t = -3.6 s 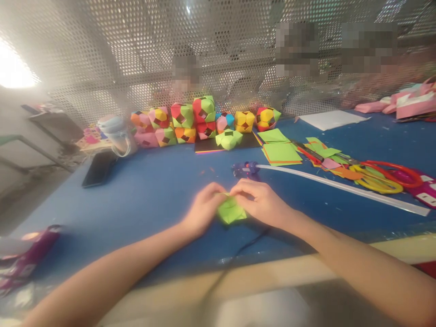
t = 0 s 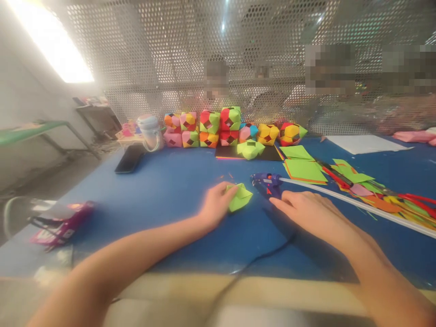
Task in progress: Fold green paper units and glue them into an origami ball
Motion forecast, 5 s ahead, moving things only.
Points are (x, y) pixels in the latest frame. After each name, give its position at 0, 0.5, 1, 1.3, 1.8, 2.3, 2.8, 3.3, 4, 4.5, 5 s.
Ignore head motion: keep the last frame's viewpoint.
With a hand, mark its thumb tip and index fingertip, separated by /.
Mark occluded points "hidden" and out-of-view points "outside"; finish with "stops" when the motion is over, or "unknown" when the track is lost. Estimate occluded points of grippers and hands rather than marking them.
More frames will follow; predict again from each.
green folded origami unit: (239, 197) (242, 200) (232, 191) stops
blue hot glue gun: (269, 182) (270, 182) (270, 188) (266, 194) (260, 196) (260, 196) (262, 196) (261, 196) (263, 197) (263, 196) (260, 197)
right hand: (272, 199)/(288, 212) (266, 189)/(268, 190) (261, 194)/(265, 197) (258, 199)/(264, 201) stops

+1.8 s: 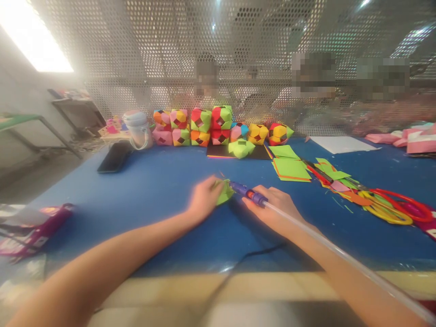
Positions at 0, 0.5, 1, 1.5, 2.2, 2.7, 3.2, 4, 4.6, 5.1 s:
blue hot glue gun: (251, 194) (250, 194) (252, 194) (251, 194) (253, 195) (254, 194) (251, 196) (264, 182) (258, 183) (258, 183)
right hand: (245, 199)/(252, 201) (246, 200)/(252, 202) (246, 199)/(254, 201) (247, 198)/(255, 200) (247, 198)/(255, 201) (246, 198)/(254, 201) (246, 199)/(254, 202) (254, 186)/(251, 188) (256, 191)/(263, 197) (256, 203)/(269, 214)

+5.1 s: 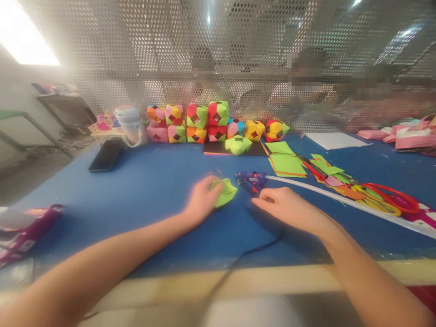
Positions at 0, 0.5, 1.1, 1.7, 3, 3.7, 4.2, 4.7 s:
green folded origami unit: (225, 193) (236, 207) (237, 210) (237, 213) (238, 204) (238, 206) (233, 198) (226, 183)
left hand: (224, 184)/(223, 188) (236, 196)/(235, 201) (237, 198)/(237, 203) (238, 199)/(238, 204) (233, 195)/(234, 197) (232, 196)/(233, 196) (230, 190)/(230, 189) (222, 175)/(221, 177)
right hand: (254, 199)/(267, 210) (242, 199)/(243, 200) (249, 199)/(243, 204) (245, 200)/(246, 207) unknown

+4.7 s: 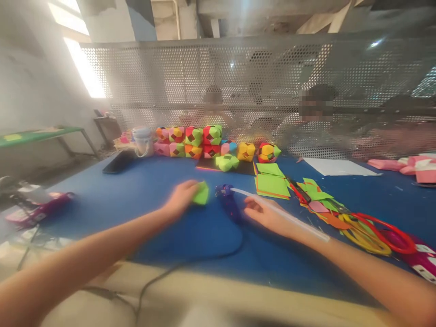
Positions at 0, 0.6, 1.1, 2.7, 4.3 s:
green folded origami unit: (201, 193) (209, 170) stops
blue hot glue gun: (226, 194) (228, 197) (225, 195) (162, 171) (162, 171)
green square paper sheet: (272, 185) (272, 185) (272, 185) (272, 185) (256, 201)
left hand: (200, 186)/(202, 188) (206, 167)/(207, 167) (194, 192)/(195, 192) (125, 236)/(143, 238) unknown
right hand: (247, 210)/(244, 208) (238, 213)/(235, 208) (228, 207)/(227, 209) (172, 190)/(176, 187) (268, 183)/(276, 196)

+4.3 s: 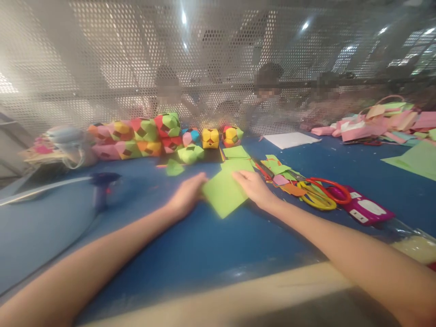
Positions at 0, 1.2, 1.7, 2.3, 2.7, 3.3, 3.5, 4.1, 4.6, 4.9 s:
green square paper sheet: (225, 192) (212, 202) stops
right hand: (231, 172)/(241, 183) (225, 202)/(218, 207) (226, 205)/(218, 211) stops

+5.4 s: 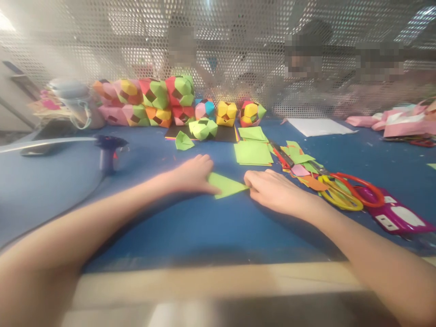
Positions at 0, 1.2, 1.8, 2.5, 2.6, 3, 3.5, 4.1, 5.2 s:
green square paper sheet: (225, 185) (230, 193) (227, 187) (226, 187) (226, 187) (221, 185) (218, 186) (218, 186) (222, 190)
left hand: (221, 194)/(208, 177) (220, 193)/(214, 177) (217, 194)/(222, 182) (221, 192)/(221, 188) (220, 191)/(219, 190) (213, 188)/(218, 182) (203, 179)/(204, 180) (202, 178)/(202, 182) (213, 184)/(212, 193)
right hand: (259, 188)/(254, 191) (239, 195)/(236, 198) (244, 185)/(228, 180) (242, 187)/(225, 181) (242, 187)/(225, 182) (233, 185)/(225, 181) (235, 187)/(226, 187) (235, 188)/(226, 190) (236, 190)/(228, 191)

